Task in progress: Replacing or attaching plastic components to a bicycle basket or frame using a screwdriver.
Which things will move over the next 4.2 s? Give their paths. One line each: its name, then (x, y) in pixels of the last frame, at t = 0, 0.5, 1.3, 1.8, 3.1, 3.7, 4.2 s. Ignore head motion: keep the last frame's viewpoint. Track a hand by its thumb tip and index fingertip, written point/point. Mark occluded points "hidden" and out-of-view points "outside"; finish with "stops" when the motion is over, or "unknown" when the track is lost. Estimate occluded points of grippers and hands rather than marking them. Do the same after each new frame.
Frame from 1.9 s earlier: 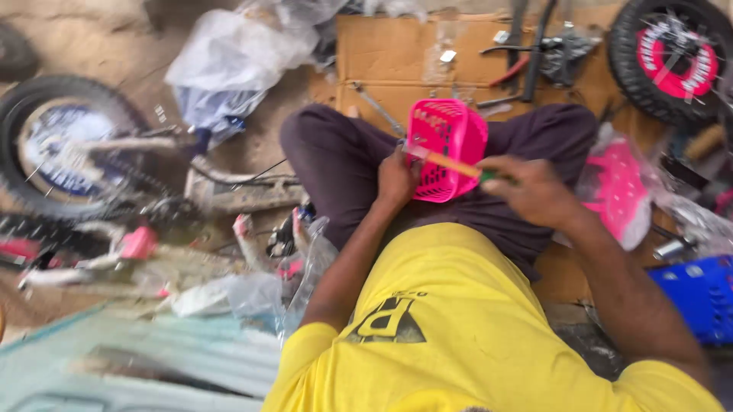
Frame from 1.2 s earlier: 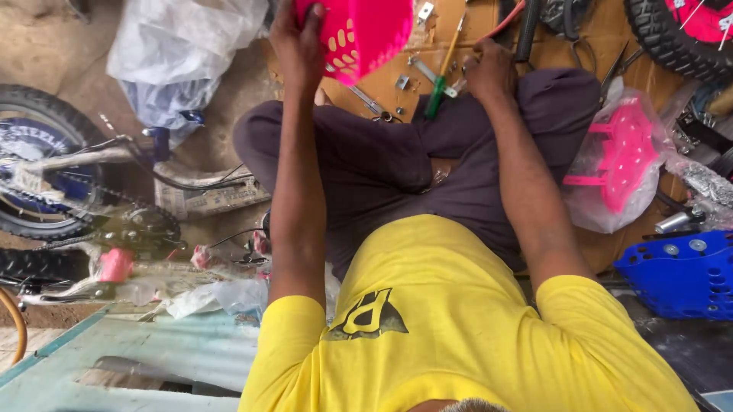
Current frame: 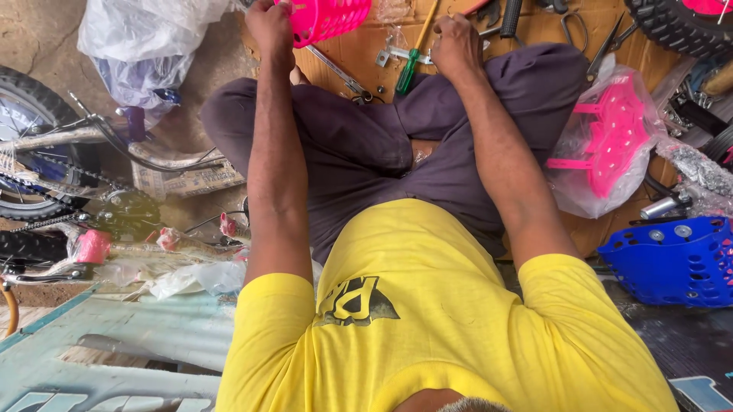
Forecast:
pink plastic basket: (329, 17) (338, 22) outside stops
small metal bolt: hidden hidden (374, 95) (374, 97) (384, 102) (361, 94) (352, 91)
left hand: (288, 3)/(289, 1) outside (376, 101)/(377, 93) (370, 96)/(368, 92) (381, 103)/(382, 101) (359, 95)/(359, 89) (350, 92)/(350, 88)
right hand: (440, 38)/(440, 26) (389, 86)/(389, 86) (382, 92)/(379, 99) (385, 83)/(376, 89) (393, 84)/(382, 93) (670, 111)/(665, 108) (650, 121)/(662, 117)

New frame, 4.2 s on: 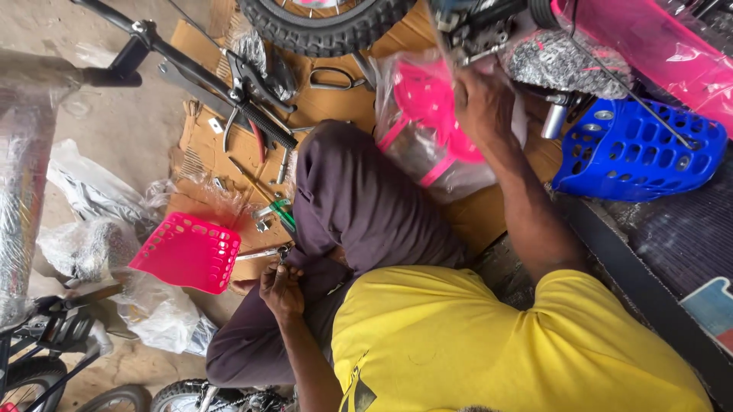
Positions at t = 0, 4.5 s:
right hand: (456, 84)/(459, 74) (442, 4)/(449, 8)

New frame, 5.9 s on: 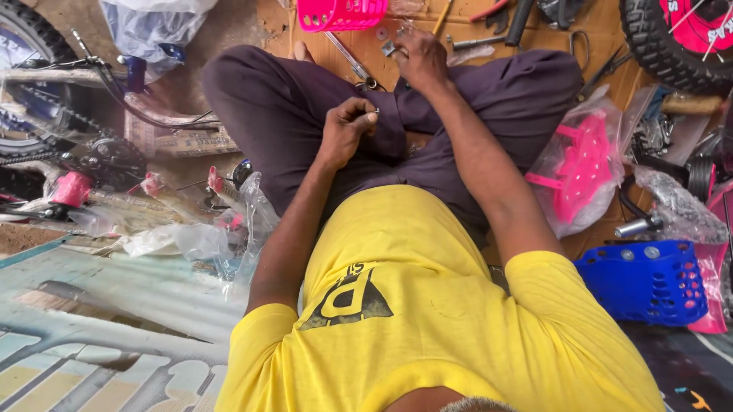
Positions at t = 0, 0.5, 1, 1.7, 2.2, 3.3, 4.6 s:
pink plastic basket: (341, 13) (341, 13) (341, 13) (341, 13) outside (293, 161) (293, 131)
left hand: (374, 113)/(372, 114) (373, 118)/(371, 118) (375, 113)/(375, 111) (369, 111)/(369, 110) (368, 116)/(368, 109) (292, 116)/(296, 113) (297, 135)/(289, 111)
right hand: (395, 51)/(397, 42) (383, 51)/(387, 46) (380, 106)/(375, 102) (367, 113)/(364, 101) (348, 11)/outside (340, 156)/(341, 137) (415, 98)/(418, 87)

